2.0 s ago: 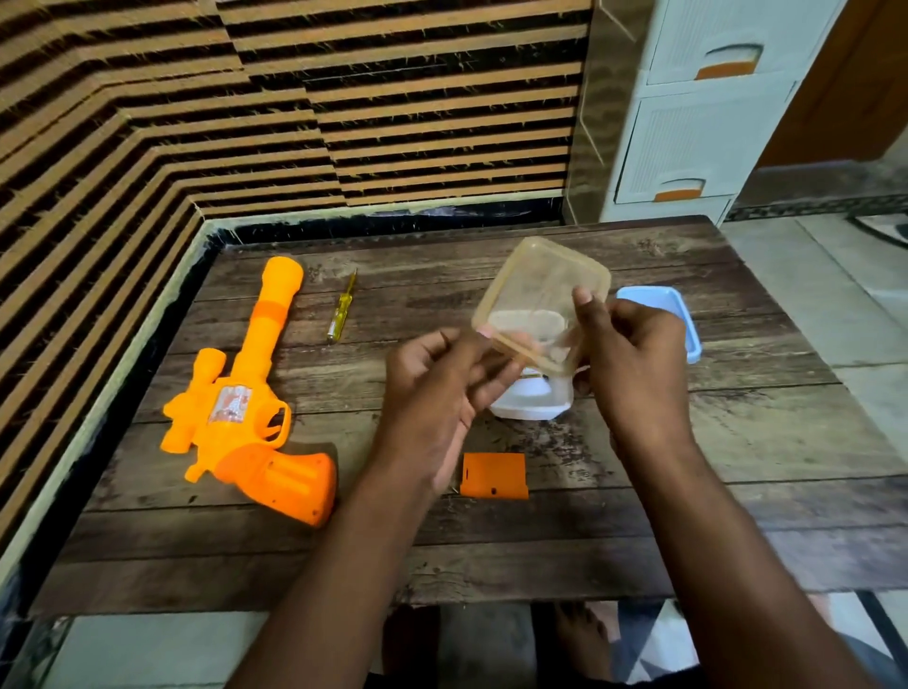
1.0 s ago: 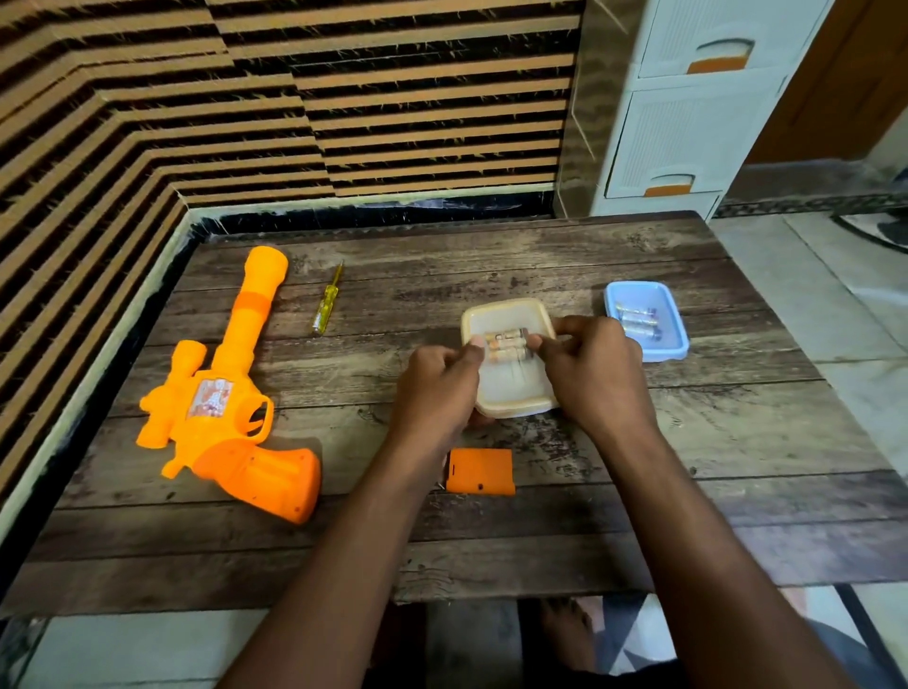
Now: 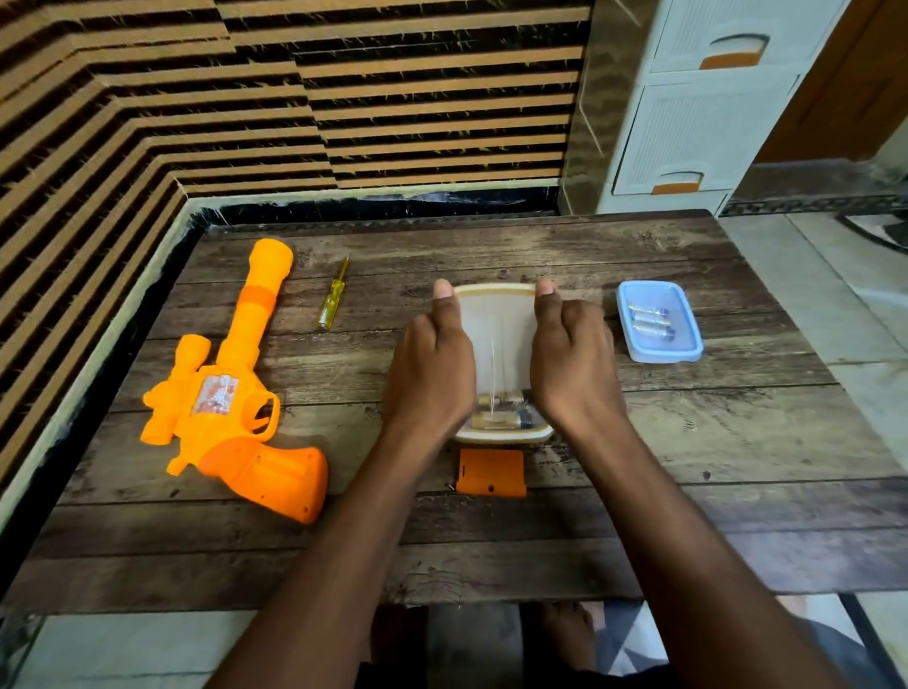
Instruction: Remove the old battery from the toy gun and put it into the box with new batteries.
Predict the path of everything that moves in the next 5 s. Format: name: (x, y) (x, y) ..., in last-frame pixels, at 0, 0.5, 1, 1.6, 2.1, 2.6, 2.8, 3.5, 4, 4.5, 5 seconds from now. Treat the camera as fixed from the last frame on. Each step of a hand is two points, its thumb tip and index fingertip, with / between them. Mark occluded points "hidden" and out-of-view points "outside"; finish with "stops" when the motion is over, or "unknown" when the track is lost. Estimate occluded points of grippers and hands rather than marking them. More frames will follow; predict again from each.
translucent beige lid: (499, 361) (497, 343) (537, 301) (556, 305) (548, 297) stops
larger white plastic box: (499, 369) (499, 355) (538, 315) (570, 319) (537, 304) stops
blue plastic lid: (658, 318) (658, 318) (658, 318) (658, 318) (663, 304) (638, 260) (533, 266) (420, 299) (414, 285) (396, 298) (439, 285)
small white plastic box: (658, 330) (658, 330) (658, 330) (649, 326) (641, 323) (618, 284) (520, 298) (433, 328) (433, 322) (412, 330) (426, 339)
left hand: (444, 279)/(468, 318) (434, 271)/(464, 319) (522, 358)/(508, 312) (517, 352)/(512, 309) (511, 347)/(490, 302) (477, 303)/(471, 290) (463, 296)/(486, 290) (400, 271)/(434, 293) (397, 271)/(431, 288) (396, 287)/(441, 300) (407, 310)/(451, 324)
right hand: (550, 274)/(540, 343) (538, 300)/(534, 381) (559, 300)/(559, 316) (601, 304)/(611, 315) (639, 341)/(649, 331) (654, 297)/(647, 281) (573, 309)/(565, 285) (478, 329)/(462, 319) (479, 317)/(467, 310) (501, 337)/(461, 314) (518, 301)/(514, 286)

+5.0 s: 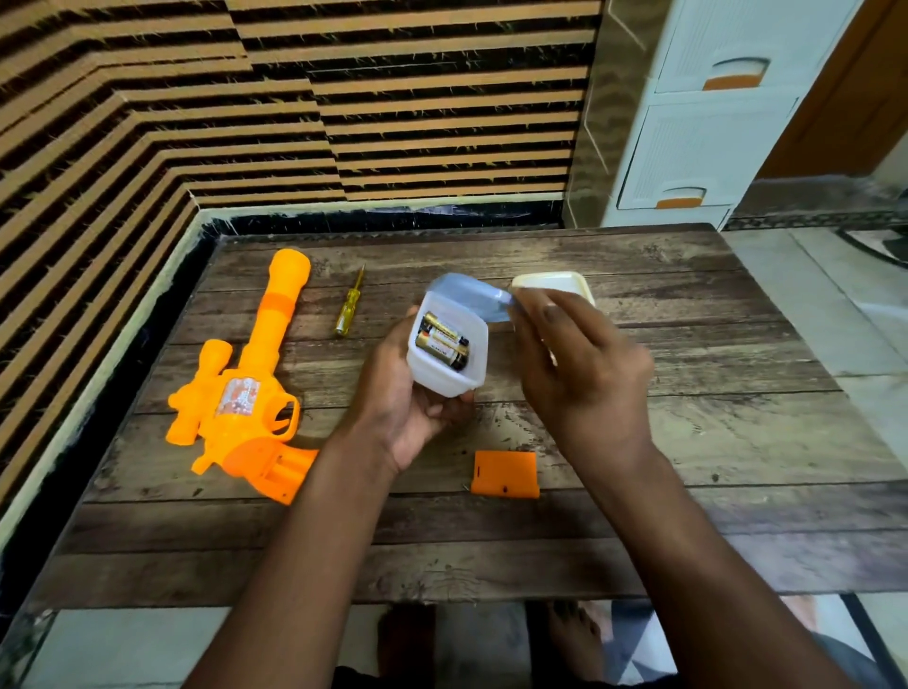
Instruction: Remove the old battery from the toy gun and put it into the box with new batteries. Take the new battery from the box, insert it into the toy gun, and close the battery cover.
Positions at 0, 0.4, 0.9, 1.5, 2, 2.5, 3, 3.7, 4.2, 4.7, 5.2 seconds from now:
blue plastic lid: (474, 296) (625, 293) (641, 329) stops
small white plastic box: (448, 347) (448, 346) (454, 351) (522, 357) (556, 338) (527, 392) (605, 422) (641, 425) stops
orange toy gun: (245, 395) (245, 395) (245, 395) (245, 395) (245, 395) (245, 395) (245, 395) (245, 395) (248, 393) (254, 393) (262, 383)
black and gold AA battery: (441, 354) (443, 350) (449, 355) (530, 365) (605, 375) (652, 377) (655, 330) (565, 335) (348, 430) (308, 470) (337, 441)
black and gold AA battery: (444, 341) (447, 340) (452, 345) (530, 353) (600, 359) (636, 365) (673, 371) (509, 384) (385, 394) (317, 442) (359, 416)
black and gold AA battery: (447, 330) (451, 330) (455, 336) (530, 362) (597, 387) hidden hidden hidden hidden hidden hidden
left hand: (427, 319)/(470, 333) (433, 329)/(475, 333) (434, 328)/(479, 340) (512, 296)/(531, 309) (556, 291)/(555, 304) (523, 346)/(556, 367) (595, 382)/(584, 416) (491, 354)/(490, 387) (254, 424)/(241, 418) (282, 404)/(216, 429) (293, 396)/(248, 415)
right hand: (536, 312)/(533, 296) (682, 305)/(664, 290) (698, 365)/(675, 331) (576, 323)/(537, 325) (627, 326)/(572, 319) (644, 339)/(645, 326) (665, 304)/(652, 316) (578, 292)/(574, 315) (337, 377)/(354, 420) (271, 436)/(303, 419) (307, 405)/(330, 403)

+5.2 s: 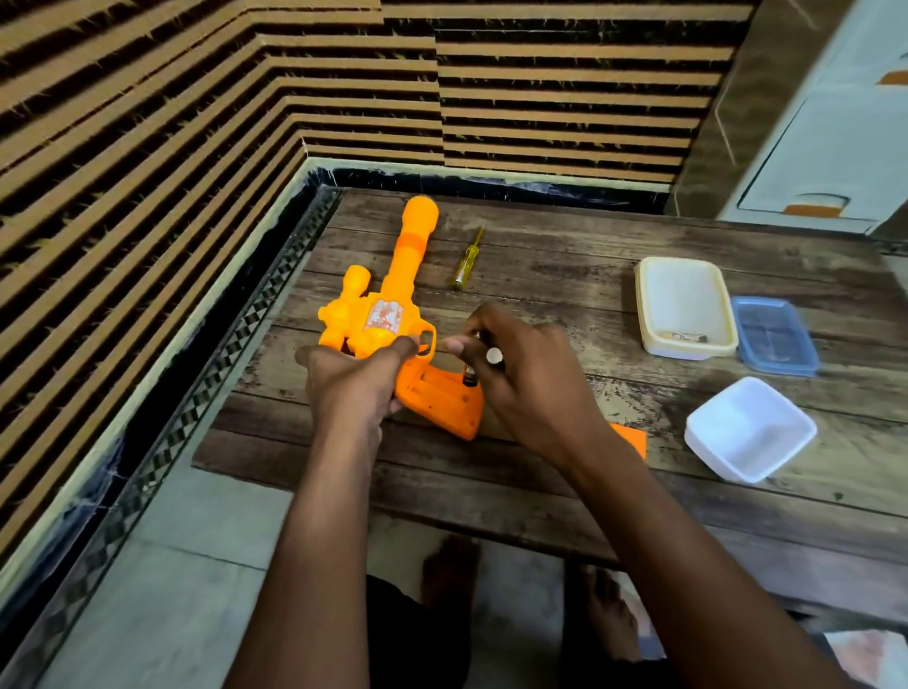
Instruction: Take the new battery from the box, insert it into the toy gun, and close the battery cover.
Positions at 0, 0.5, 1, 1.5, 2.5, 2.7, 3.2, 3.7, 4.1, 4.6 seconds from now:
black and gold AA battery: (470, 374) hidden hidden hidden hidden hidden hidden (440, 375) (418, 360) (423, 367)
black and gold AA battery: (494, 355) hidden hidden hidden hidden hidden hidden (520, 319) (529, 314) (514, 332)
left hand: (423, 330)/(372, 341) (419, 335)/(368, 341) (416, 331)/(378, 339) (416, 328)/(373, 338) (419, 322)/(376, 333) (420, 322)/(372, 332) (421, 325)/(370, 334) (412, 319)/(369, 332) (407, 312)/(367, 330) (414, 316)/(380, 328)
right hand: (452, 335)/(466, 339) (425, 374)/(444, 353) (443, 364)/(472, 370) (441, 384)/(471, 371) (423, 382)/(436, 362) (434, 375)/(453, 369) (434, 381)/(452, 376) (487, 318)/(487, 338) (510, 316)/(510, 341) (503, 334)/(508, 326)

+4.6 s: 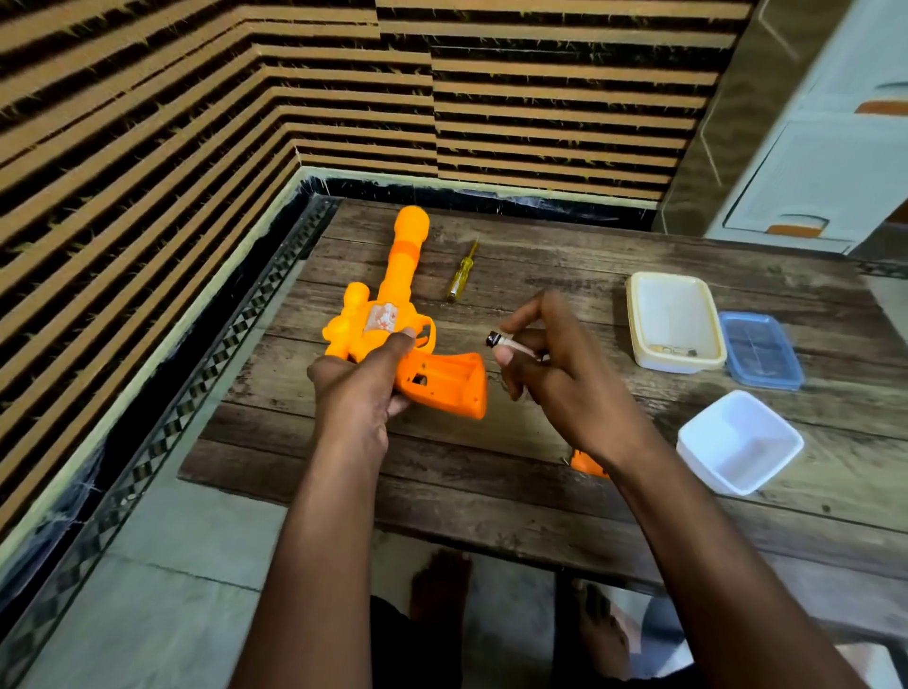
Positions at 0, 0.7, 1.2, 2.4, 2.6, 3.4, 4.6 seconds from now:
black and gold AA battery: (512, 345) (524, 302) (469, 355) (439, 384) (439, 389) (449, 392) (453, 401)
black and gold AA battery: hidden hidden hidden hidden hidden (543, 397) (475, 369)
left hand: (411, 328)/(377, 339) (413, 328)/(377, 339) (414, 330)/(389, 338) (415, 329)/(373, 343) (419, 335)/(369, 349) (423, 335)/(369, 348) (426, 344)/(368, 352)
right hand: (501, 347)/(507, 339) (518, 312)/(513, 308) (440, 361)/(471, 346) (452, 373)/(474, 391) (446, 390)/(482, 404) (536, 382)/(514, 353) (447, 380)/(443, 361)

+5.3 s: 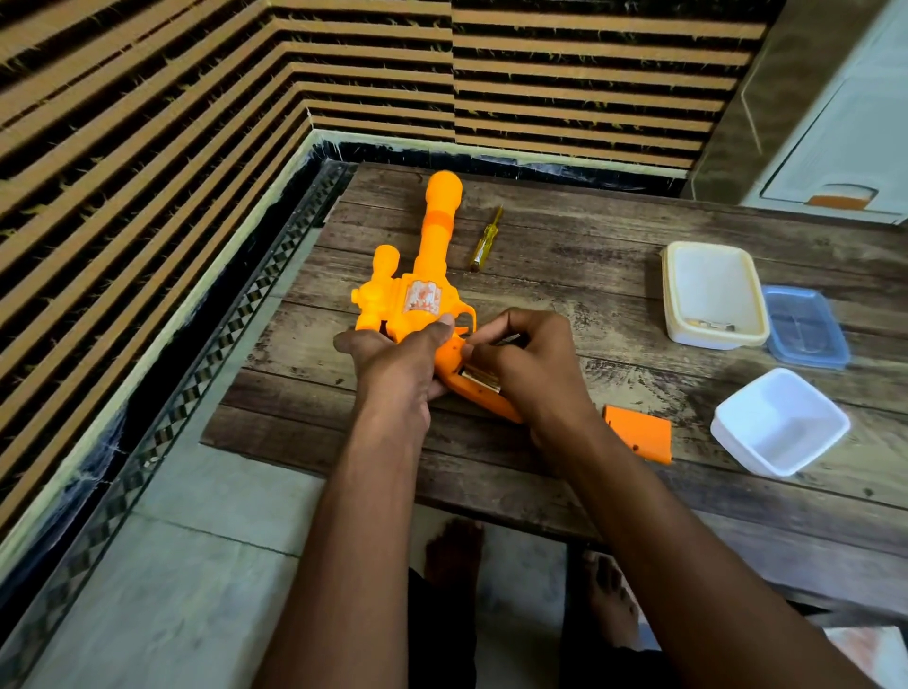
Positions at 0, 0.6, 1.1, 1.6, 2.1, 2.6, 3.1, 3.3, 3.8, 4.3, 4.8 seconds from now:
orange battery cover: (638, 433) (638, 433) (638, 433) (643, 437) (636, 421) (598, 372) (582, 359) (563, 338) (513, 371) (500, 377) (507, 361)
black and gold AA battery: (480, 381) (485, 385) (485, 385) (485, 383) (486, 383) (486, 382) (486, 375) (486, 363) hidden hidden hidden
black and gold AA battery: (504, 341) (492, 372) (491, 374) (491, 372) (492, 371) (491, 371) (491, 363) (491, 351) hidden hidden hidden
left hand: (451, 316)/(389, 321) (453, 317)/(393, 325) (463, 329)/(396, 333) (462, 327)/(398, 331) (461, 327)/(396, 331) (460, 327)/(395, 330) (463, 320)/(411, 327) (465, 318)/(434, 312) (470, 314)/(458, 302) (472, 318)/(465, 307) (466, 315)/(451, 305)
right hand: (472, 352)/(469, 348) (494, 362)/(489, 343) (635, 372)/(593, 357) (638, 463)/(639, 407) (643, 413)/(628, 387) (586, 384)/(574, 338) (564, 365)/(571, 332) (535, 349)/(541, 307) (493, 393)/(488, 348) (483, 396)/(480, 366) (493, 376)/(491, 349)

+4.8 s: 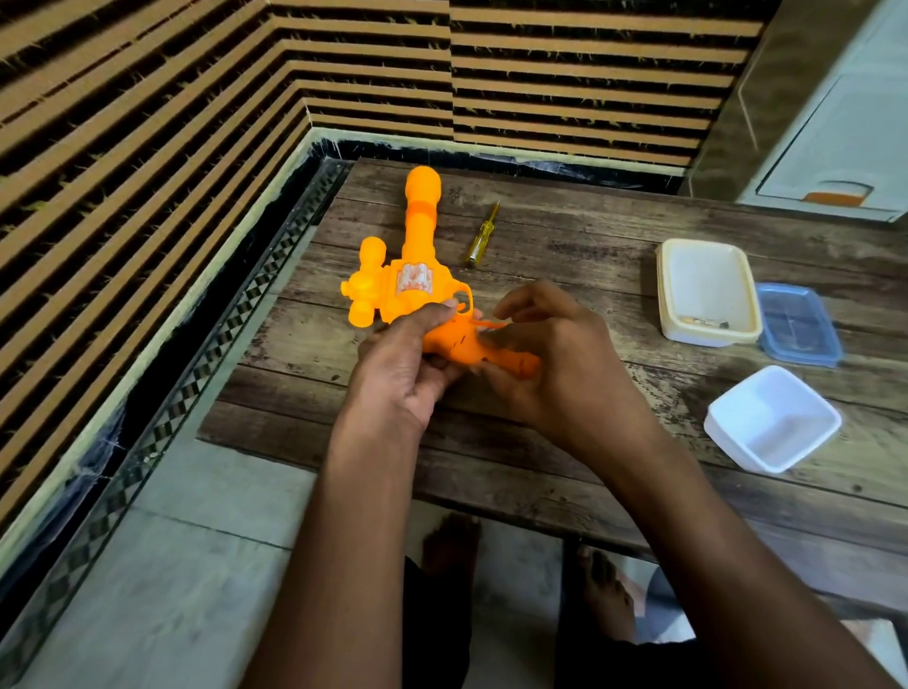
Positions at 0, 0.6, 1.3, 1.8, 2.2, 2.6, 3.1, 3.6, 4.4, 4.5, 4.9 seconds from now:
orange toy gun: (417, 278) (409, 286) (410, 281) (414, 287) (427, 285) (431, 286) stops
orange battery cover: (497, 351) (494, 348) (504, 344) (506, 360) (519, 361) (521, 362) (521, 362) (518, 360) (510, 362) stops
tiny metal screw: (589, 432) (589, 432) (589, 432) (589, 432) (583, 438) (574, 400) (562, 351) (519, 360) hidden hidden hidden
left hand: (459, 308)/(445, 299) (460, 316)/(439, 305) (481, 339)/(462, 315) (491, 346)/(464, 324) (500, 348)/(475, 325) (506, 344)/(469, 325) (504, 345)/(472, 324) (506, 345)/(488, 327) (507, 339)/(488, 322) stops
right hand: (485, 367)/(483, 341) (481, 370)/(488, 321) (489, 370)/(508, 322) (615, 385)/(594, 394) (583, 431)/(587, 404) (592, 417)/(585, 403) (585, 347)/(566, 353) (531, 360)/(521, 357) (529, 354)/(514, 355) (526, 355)/(513, 354) (521, 359)/(510, 353)

